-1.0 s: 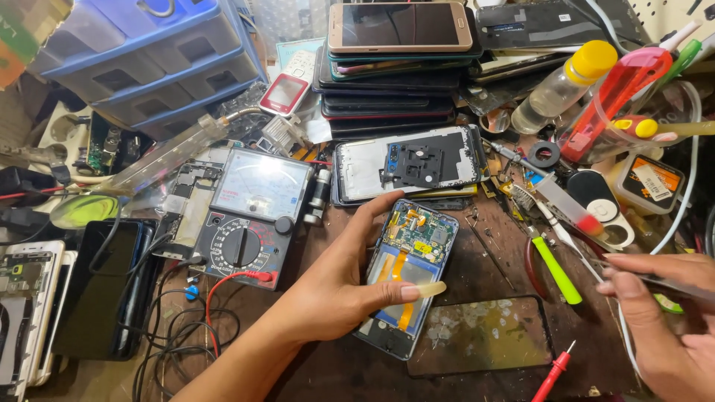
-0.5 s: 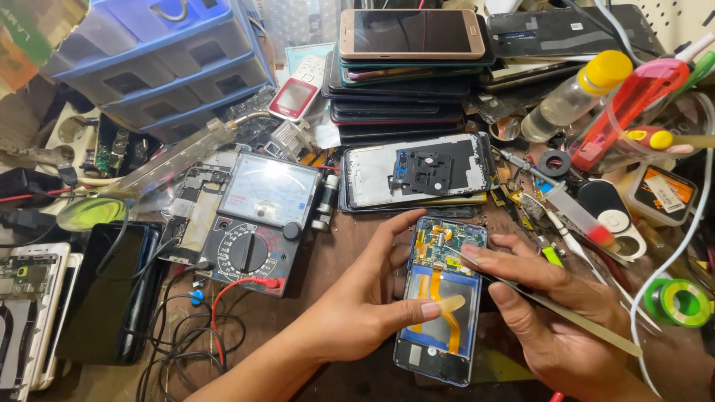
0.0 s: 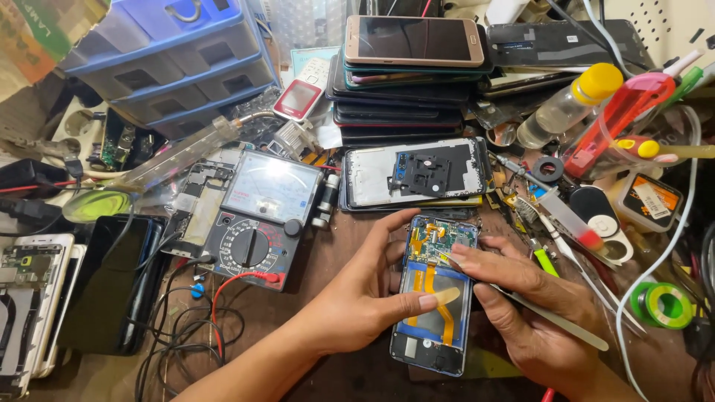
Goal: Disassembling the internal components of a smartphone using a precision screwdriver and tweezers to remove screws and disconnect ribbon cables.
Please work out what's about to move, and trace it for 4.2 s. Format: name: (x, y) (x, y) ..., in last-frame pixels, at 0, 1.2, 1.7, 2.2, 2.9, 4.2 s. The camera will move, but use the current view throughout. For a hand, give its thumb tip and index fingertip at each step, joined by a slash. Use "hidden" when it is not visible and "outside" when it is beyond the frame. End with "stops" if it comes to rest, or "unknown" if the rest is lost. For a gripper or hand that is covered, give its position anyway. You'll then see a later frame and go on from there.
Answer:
long metal tweezers: (523, 301) (521, 297) (534, 298) (529, 301) (521, 307) (532, 315)
right hand: (482, 291)/(466, 266) (482, 286)/(469, 262) (494, 281)/(480, 259) (487, 286)/(471, 264) (482, 296)/(466, 269) (482, 296)/(475, 281)

